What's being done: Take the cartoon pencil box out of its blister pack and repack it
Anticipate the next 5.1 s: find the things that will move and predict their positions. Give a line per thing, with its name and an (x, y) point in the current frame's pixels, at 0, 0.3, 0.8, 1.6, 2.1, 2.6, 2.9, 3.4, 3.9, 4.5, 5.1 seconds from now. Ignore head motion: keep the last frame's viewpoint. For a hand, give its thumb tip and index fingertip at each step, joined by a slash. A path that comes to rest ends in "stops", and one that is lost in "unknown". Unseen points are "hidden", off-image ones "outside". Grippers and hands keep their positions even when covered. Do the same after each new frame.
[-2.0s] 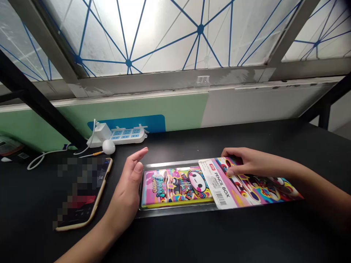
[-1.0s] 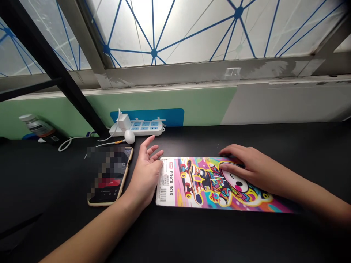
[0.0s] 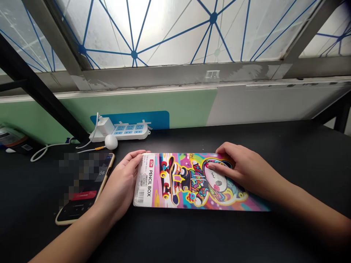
cartoon pencil box: hidden (192, 168) (184, 174) (183, 179) (191, 174) (184, 181) hidden hidden hidden hidden hidden
printed cardboard backing card: (200, 182) (195, 175) (191, 184) (191, 193) (198, 163) (189, 170) (190, 175) (192, 176) (198, 176) (204, 175) (213, 165)
clear plastic blister tray: hidden hidden (186, 177) (187, 181) (193, 174) hidden hidden hidden hidden hidden (179, 167)
left hand: (143, 156)/(145, 152) (134, 150)/(147, 152) (115, 144)/(136, 165) (151, 196)/(173, 169) (165, 184)/(171, 153) (163, 185)/(164, 172) (167, 197)/(170, 195) (168, 204)/(166, 159) (164, 204)/(165, 157) (165, 205)/(164, 156) (168, 197)/(170, 157)
right hand: (208, 164)/(219, 161) (215, 165)/(227, 159) (226, 178)/(232, 182) (209, 193)/(201, 157) (214, 180)/(219, 154) (212, 181)/(200, 173) (201, 192)/(189, 176) (196, 208)/(181, 178) (168, 221)/(155, 175) (197, 229)/(172, 176) (187, 193)/(177, 162)

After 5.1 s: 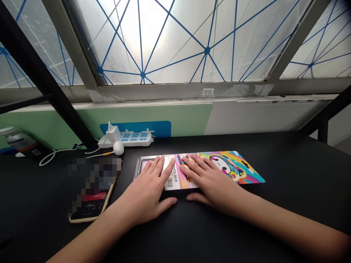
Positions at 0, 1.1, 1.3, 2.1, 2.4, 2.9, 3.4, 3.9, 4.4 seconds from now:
cartoon pencil box: hidden (178, 163) (178, 163) (178, 163) (178, 163) (178, 163) (176, 163) (178, 162) (182, 172)
printed cardboard backing card: (211, 170) (261, 166) (255, 177) (196, 202) (194, 204) (189, 200) stops
clear plastic blister tray: (181, 172) (175, 169) (174, 169) (183, 165) (184, 166) (183, 165) (180, 164) stops
left hand: (172, 198)/(174, 162) (162, 176)/(160, 160) (161, 173)/(161, 158) (169, 168)/(170, 155) (169, 167)/(170, 155) (173, 171)/(170, 156) (170, 167)/(170, 156) (167, 162)/(165, 148) (162, 182)/(162, 168)
right hand: (188, 195)/(179, 167) (234, 165)/(214, 157) (230, 185)/(208, 173) (160, 220)/(151, 207) (157, 234)/(146, 209) (153, 226)/(151, 211) (191, 161)/(191, 153) (191, 168)/(193, 152) (214, 174)/(207, 162)

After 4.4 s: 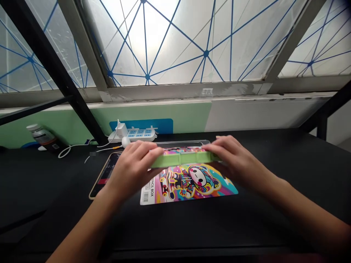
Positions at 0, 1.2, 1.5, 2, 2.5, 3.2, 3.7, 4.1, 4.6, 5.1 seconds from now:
cartoon pencil box: (181, 158) (197, 195) (199, 198) (197, 191) (193, 189) (192, 184) (191, 184) (190, 185) (194, 187) (194, 186)
left hand: (165, 165)/(164, 154) (159, 209)/(152, 169) (159, 214)/(152, 171) (159, 202)/(156, 180) (160, 196)/(161, 191) (157, 202)/(153, 175) (156, 200)/(153, 167) (147, 190)/(158, 182) (156, 200)/(157, 179) (147, 197)/(152, 178)
right hand: (208, 160)/(202, 150) (227, 163)/(225, 171) (230, 169)/(227, 171) (241, 219)/(223, 177) (223, 179)/(222, 187) (194, 179)/(190, 173) (185, 172)/(183, 172) (201, 195)/(193, 193) (241, 229)/(222, 174) (231, 195)/(223, 167)

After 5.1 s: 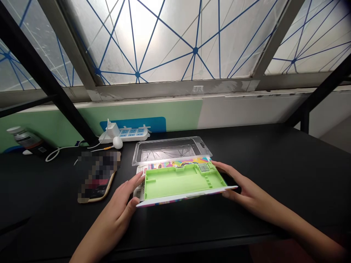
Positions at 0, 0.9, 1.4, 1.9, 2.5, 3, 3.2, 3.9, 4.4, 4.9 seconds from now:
cartoon pencil box: (184, 183) (173, 142) (170, 148) (172, 149) (164, 147) (161, 147) (159, 149) (161, 164) (165, 164) (165, 164)
printed cardboard backing card: (179, 178) (179, 178) (179, 178) (177, 178) (186, 183) (191, 196) (193, 196) (224, 169) (230, 165) (229, 169)
clear plastic blister tray: (171, 150) (171, 150) (171, 150) (171, 150) (166, 147) (164, 148) (162, 150) (164, 166) (166, 165) (168, 167)
left hand: (137, 197)/(143, 177) (152, 157)/(143, 136) (150, 156)/(147, 142) (156, 156)/(153, 142) (153, 155)/(150, 146) (157, 155)/(157, 147) (156, 154)/(157, 152) (159, 161)/(160, 155) (159, 163)/(160, 155) (163, 164)/(162, 156)
right hand: (220, 189)/(212, 162) (204, 154)/(204, 134) (192, 154)/(192, 143) (193, 166)/(187, 160) (186, 199)/(175, 174) (184, 173)/(191, 171) (187, 168)/(198, 167) (200, 154)/(203, 157) (208, 152)/(216, 155) (203, 151)/(212, 155)

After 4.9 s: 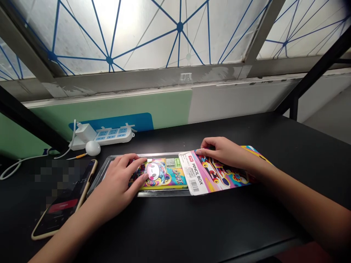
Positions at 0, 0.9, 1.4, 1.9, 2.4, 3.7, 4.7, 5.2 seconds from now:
cartoon pencil box: (148, 174) (148, 174) (148, 174) (148, 174) (148, 174) (148, 174) (148, 174) (153, 169)
printed cardboard backing card: (225, 170) (227, 170) (229, 170) (239, 170) (240, 167) (243, 175) (202, 177) (189, 178)
clear plastic blister tray: (152, 175) (151, 176) (151, 175) (149, 175) (148, 176) (155, 177) (182, 181) (180, 173)
left hand: (146, 173)/(147, 161) (148, 174)/(148, 161) (148, 178)/(148, 163) (188, 193)/(191, 176) (188, 193)/(191, 178) (136, 168)/(133, 151) (112, 155)/(118, 147) (112, 160)/(121, 148)
right hand: (195, 151)/(205, 155) (195, 152)/(205, 155) (202, 158)/(205, 155) (196, 162)/(203, 158) (198, 160)/(204, 156) (197, 164)/(199, 159) (151, 170)/(157, 148) (163, 176)/(164, 156)

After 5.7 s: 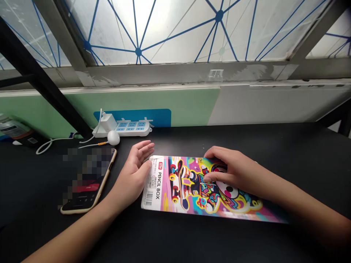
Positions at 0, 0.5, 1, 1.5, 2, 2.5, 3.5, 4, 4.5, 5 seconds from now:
cartoon pencil box: (189, 165) (195, 159) (191, 171) (188, 177) (188, 179) (194, 175) (193, 177) hidden hidden hidden
printed cardboard backing card: (210, 187) (207, 169) (202, 185) (196, 188) (195, 191) (201, 172) (201, 167) (196, 172) (205, 171) (208, 171)
clear plastic blister tray: (202, 168) (200, 158) (195, 176) (191, 180) (191, 182) (196, 175) hidden hidden hidden hidden
left hand: (154, 157)/(152, 144) (148, 156)/(149, 147) (146, 166)/(157, 161) (160, 192)/(171, 165) (160, 192)/(170, 162) (169, 191)/(171, 152) (156, 178)/(162, 178) (151, 165)/(150, 155) (152, 162)/(152, 148) (155, 160)/(150, 146)
right hand: (200, 176)/(206, 164) (214, 169)/(215, 163) (209, 190)/(198, 189) (194, 198)/(183, 188) (215, 205)/(199, 160) (210, 180)/(207, 153) (203, 187)/(202, 172) (198, 190)/(189, 172) (196, 197)/(183, 172) (200, 209)/(186, 174)

